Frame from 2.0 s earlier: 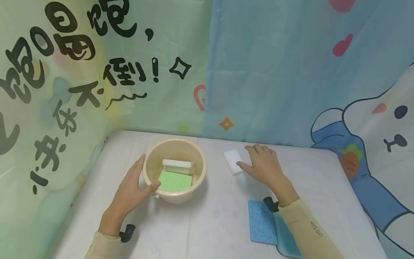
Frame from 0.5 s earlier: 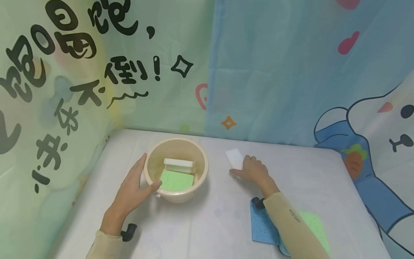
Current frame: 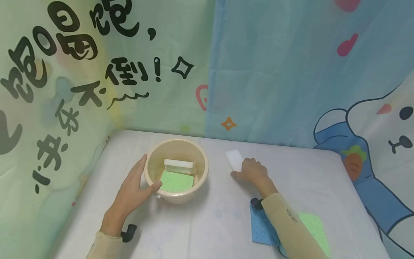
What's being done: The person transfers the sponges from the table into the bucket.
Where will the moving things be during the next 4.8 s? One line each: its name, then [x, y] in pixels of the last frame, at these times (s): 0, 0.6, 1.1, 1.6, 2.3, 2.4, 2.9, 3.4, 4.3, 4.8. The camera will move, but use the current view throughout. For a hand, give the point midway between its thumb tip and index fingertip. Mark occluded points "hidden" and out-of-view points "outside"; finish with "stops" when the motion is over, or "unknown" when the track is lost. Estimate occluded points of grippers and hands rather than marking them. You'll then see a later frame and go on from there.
white foam sponge: [235, 160] [237, 160] [238, 158] [238, 156] [238, 154] [236, 153] [231, 149] [210, 153] [171, 170] [173, 180]
right hand: [251, 168] [254, 165] [256, 163] [258, 161] [257, 157] [256, 156] [251, 152] [233, 156] [197, 171] [195, 173]

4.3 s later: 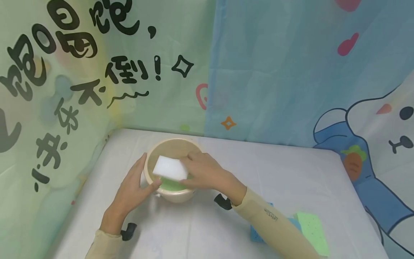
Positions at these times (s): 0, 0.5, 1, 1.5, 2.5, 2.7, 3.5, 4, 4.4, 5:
white foam sponge: [171, 169] [173, 179] stops
green sponge: [313, 233] [313, 233] [313, 233] [313, 233] [313, 233] [313, 233] [315, 235] [316, 235] [316, 230] [297, 207]
right hand: [197, 170] [194, 172] [212, 166] [249, 174] [303, 209] [310, 218] unknown

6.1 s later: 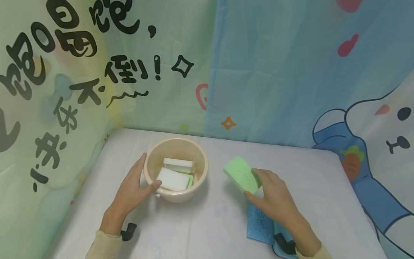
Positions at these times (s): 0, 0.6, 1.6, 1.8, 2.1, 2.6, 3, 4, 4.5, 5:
green sponge: [243, 176] [226, 168] [176, 159] [171, 163] [169, 169] [173, 174] stops
right hand: [260, 177] [245, 171] [201, 160] [195, 162] [191, 166] [190, 164] [215, 159] [274, 190] [291, 216] [306, 240]

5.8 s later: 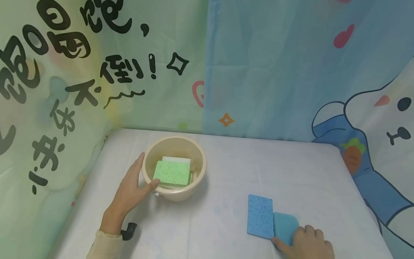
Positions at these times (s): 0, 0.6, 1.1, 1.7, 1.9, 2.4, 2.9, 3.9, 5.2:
teal rounded sponge: [286, 229] [291, 218] [284, 192] [236, 160] [220, 154] [180, 151] [174, 151] [176, 156] [177, 155]
right hand: [293, 237] [306, 216] [298, 191] [254, 158] [237, 152] [201, 147] [193, 147] [197, 154] [251, 174]

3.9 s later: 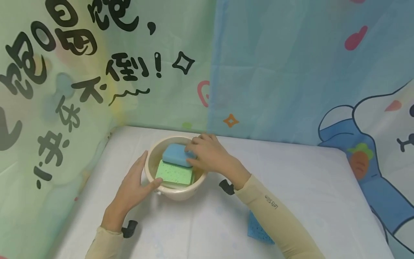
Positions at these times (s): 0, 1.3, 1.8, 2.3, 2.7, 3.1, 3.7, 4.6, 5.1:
blue rectangular sponge: [258, 228] [258, 228] [258, 228] [258, 228] [266, 222] [264, 221] [257, 211] [248, 198] [243, 181]
right hand: [201, 155] [255, 177] [272, 202] [279, 207] [275, 203] [273, 205] [269, 203] [262, 191] [259, 177]

